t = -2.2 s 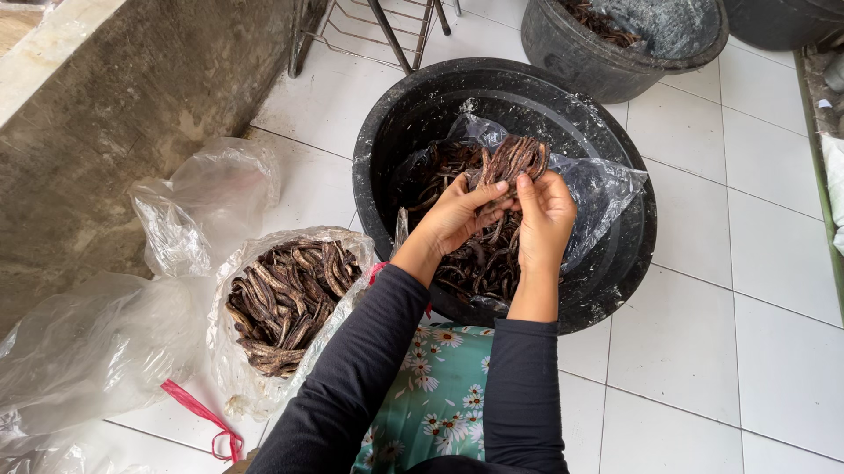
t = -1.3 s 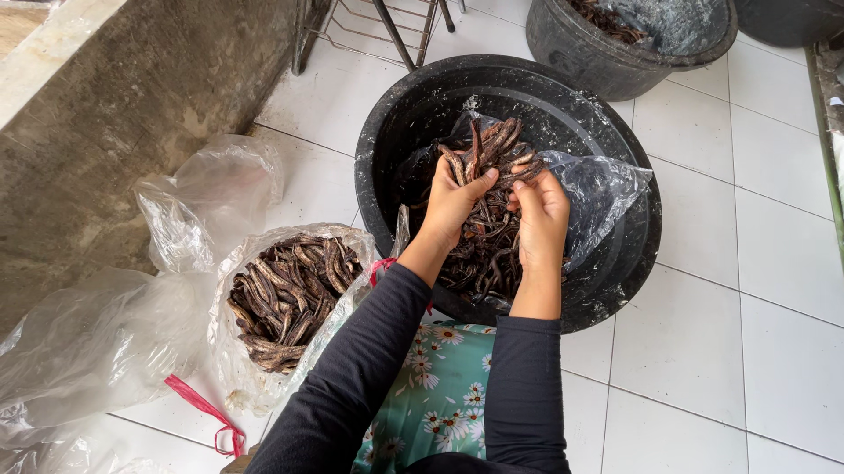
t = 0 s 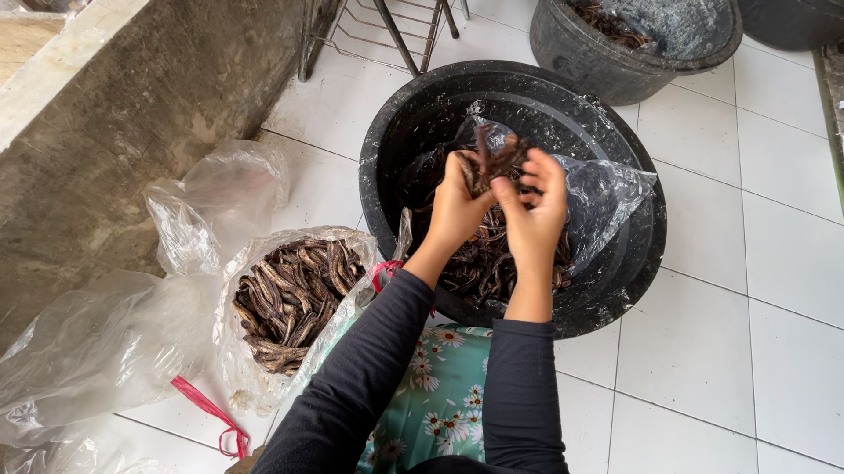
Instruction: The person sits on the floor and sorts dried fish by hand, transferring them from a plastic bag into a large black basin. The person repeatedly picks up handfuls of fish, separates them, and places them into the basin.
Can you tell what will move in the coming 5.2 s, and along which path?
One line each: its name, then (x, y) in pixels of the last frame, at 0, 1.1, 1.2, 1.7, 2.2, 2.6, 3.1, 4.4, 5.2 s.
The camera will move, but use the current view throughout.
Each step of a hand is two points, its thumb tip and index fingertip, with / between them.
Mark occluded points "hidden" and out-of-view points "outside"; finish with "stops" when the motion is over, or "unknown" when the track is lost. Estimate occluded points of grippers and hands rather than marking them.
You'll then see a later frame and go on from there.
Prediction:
handful of dried fish: (493, 158) (444, 133) (444, 130) (477, 155) (487, 165) (477, 157) (457, 154) (432, 143) (472, 151)
left hand: (498, 188)/(477, 163) (463, 148)/(447, 156) (468, 153)/(452, 152) (484, 184)/(489, 167) (483, 182)/(492, 177) (478, 168)/(490, 166) (450, 151)/(466, 143) (438, 145)/(451, 132) (469, 170)/(482, 158)
right hand: (498, 181)/(529, 157) (526, 183)/(528, 180) (530, 182)/(538, 173) (507, 177)/(503, 171) (562, 180)/(576, 165) (523, 173)/(527, 163) (528, 170)/(527, 169) (492, 181)/(493, 175) (528, 173)/(526, 170)

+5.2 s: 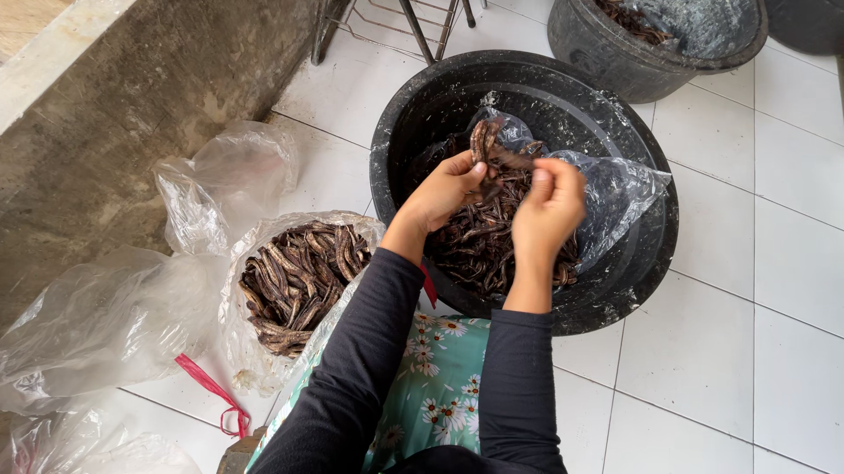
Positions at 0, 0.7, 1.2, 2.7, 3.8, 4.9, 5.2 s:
handful of dried fish: hidden hidden hidden hidden (483, 189) (457, 173) (468, 182)
left hand: (484, 164)/(497, 152) (485, 156)/(494, 153) (498, 163)/(475, 122) (192, 333)/(158, 311) (489, 173)/(496, 168) (470, 171)/(468, 167) (479, 174)/(479, 174)
right hand: (545, 169)/(542, 166) (542, 171)/(539, 167) (544, 168)/(560, 152) (292, 347)/(273, 324) (490, 204)/(501, 172) (510, 194)/(536, 168) (492, 201)/(493, 187)

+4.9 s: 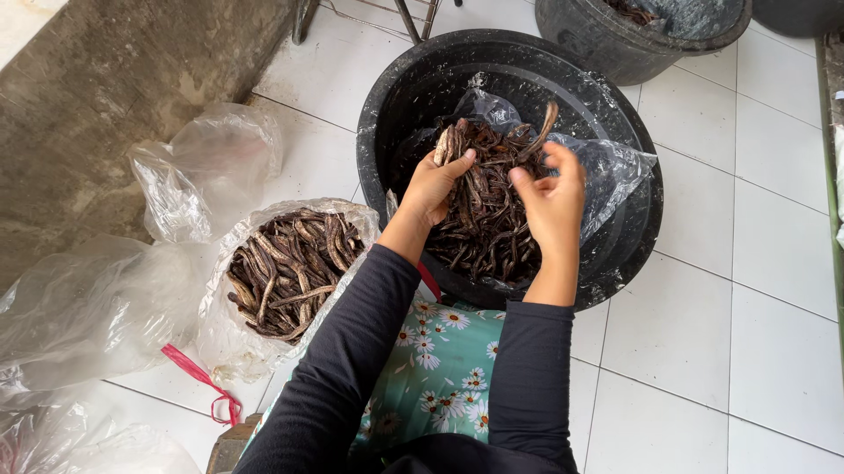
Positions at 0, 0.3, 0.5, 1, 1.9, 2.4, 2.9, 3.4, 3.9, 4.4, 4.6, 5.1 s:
handful of dried fish: (458, 155) (469, 165) (472, 165) (460, 159) (457, 155) (459, 160) (496, 170) (471, 150) (449, 151) (460, 147) hidden hidden
left hand: (471, 154)/(469, 149) (481, 156)/(480, 157) (488, 173)/(488, 172) (470, 154)/(470, 151) (466, 147)/(481, 150) (487, 168)/(490, 167) (502, 206)/(516, 164) (475, 147)/(486, 139) (457, 146)/(464, 143) (486, 172)/(469, 166) (494, 186)/(475, 130) (188, 292)/(126, 264)
right hand: (513, 176)/(540, 150) (494, 184)/(495, 169) (532, 170)/(534, 155) (500, 178)/(525, 153) (508, 175)/(511, 161) (519, 175)/(519, 166) (506, 172)/(509, 167) (554, 164)/(558, 160) (600, 168)/(619, 162) (526, 174)/(556, 148) (527, 158)/(563, 130) (253, 284)/(260, 250)

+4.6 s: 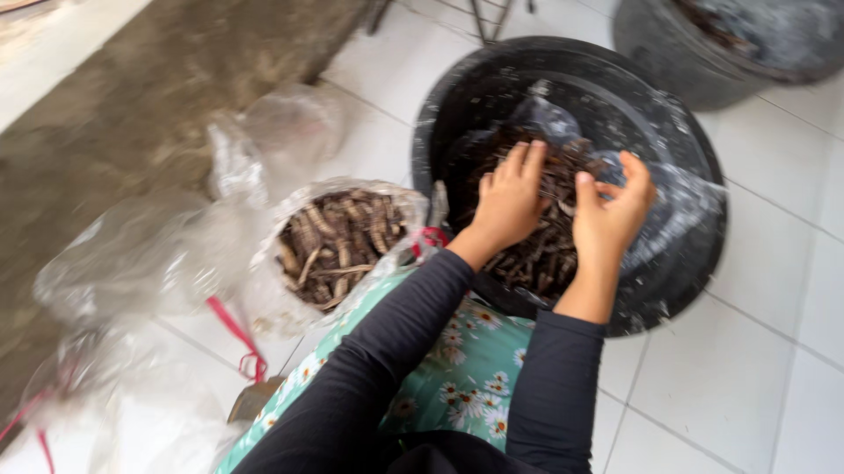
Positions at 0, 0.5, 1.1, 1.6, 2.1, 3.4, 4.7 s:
handful of dried fish: hidden hidden hidden (343, 189) (578, 178) (519, 152) (533, 167)
left hand: (546, 198)/(536, 140) (250, 252)/(204, 218) (240, 245)/(241, 242) (314, 233)/(243, 173) (567, 170)/(580, 153) (534, 154)/(537, 148) (546, 179)/(542, 159)
right hand: (584, 174)/(625, 151) (301, 257)/(312, 226) (297, 260)/(308, 219) (330, 206)/(339, 174) (612, 163)/(602, 145) (574, 192)/(584, 174) (553, 187)/(570, 172)

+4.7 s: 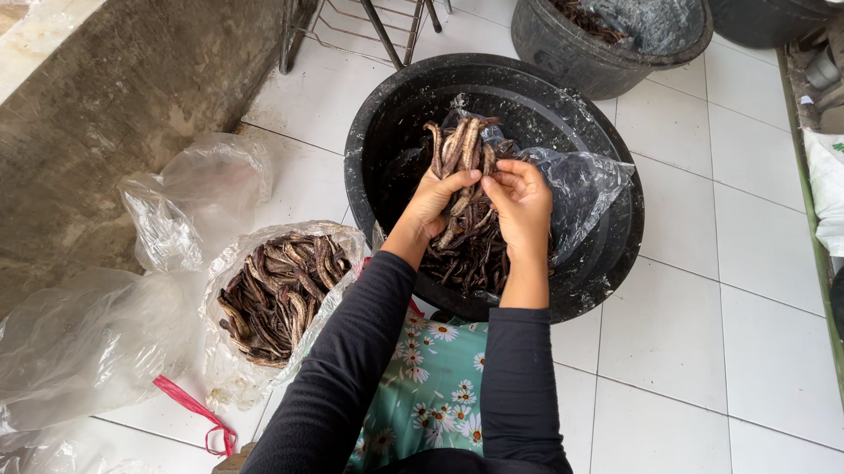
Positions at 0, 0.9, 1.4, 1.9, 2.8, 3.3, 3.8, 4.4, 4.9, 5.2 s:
handful of dried fish: (462, 165) (427, 143) (436, 147) (449, 155) (461, 151) (472, 165) (420, 138) (369, 121) (407, 125) (433, 139)
left hand: (476, 174)/(469, 155) (442, 148)/(436, 138) (455, 155)/(453, 149) (468, 167)/(464, 156) (480, 179)/(462, 155) (489, 187)/(479, 148) (445, 153)/(432, 128) (394, 138)/(369, 108) (430, 145)/(409, 116) (452, 158)/(435, 134)
right hand: (484, 180)/(496, 163) (472, 189)/(484, 166) (481, 187)/(505, 162) (510, 185)/(510, 174) (523, 173)/(558, 151) (502, 168)/(505, 158) (474, 239)/(480, 235) (443, 215)/(453, 208) (479, 247)/(494, 253) (476, 250)/(481, 246)

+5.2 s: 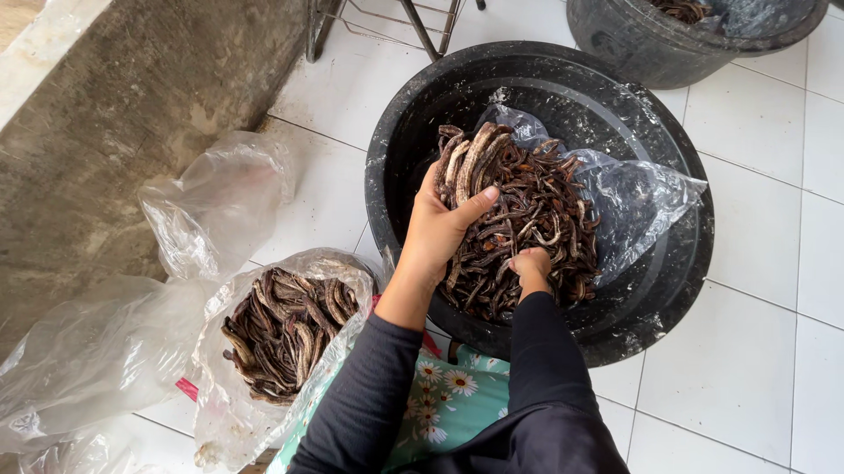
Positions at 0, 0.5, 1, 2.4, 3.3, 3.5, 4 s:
handful of dried fish: (471, 165) (487, 159) (494, 175) (510, 184) (521, 206) (514, 194) (496, 173)
left hand: (494, 191)/(473, 156) (507, 182)/(490, 159) (504, 178)/(518, 169) (512, 210)/(527, 169) (517, 228)/(553, 198) (519, 210)/(540, 184) (509, 193)/(510, 176)
right hand: (515, 259)/(521, 255) (561, 174)/(558, 157) (497, 259)/(532, 211) (692, 199)/(693, 192) (625, 194)/(627, 186) (661, 194)/(673, 177) (597, 200)/(605, 190)

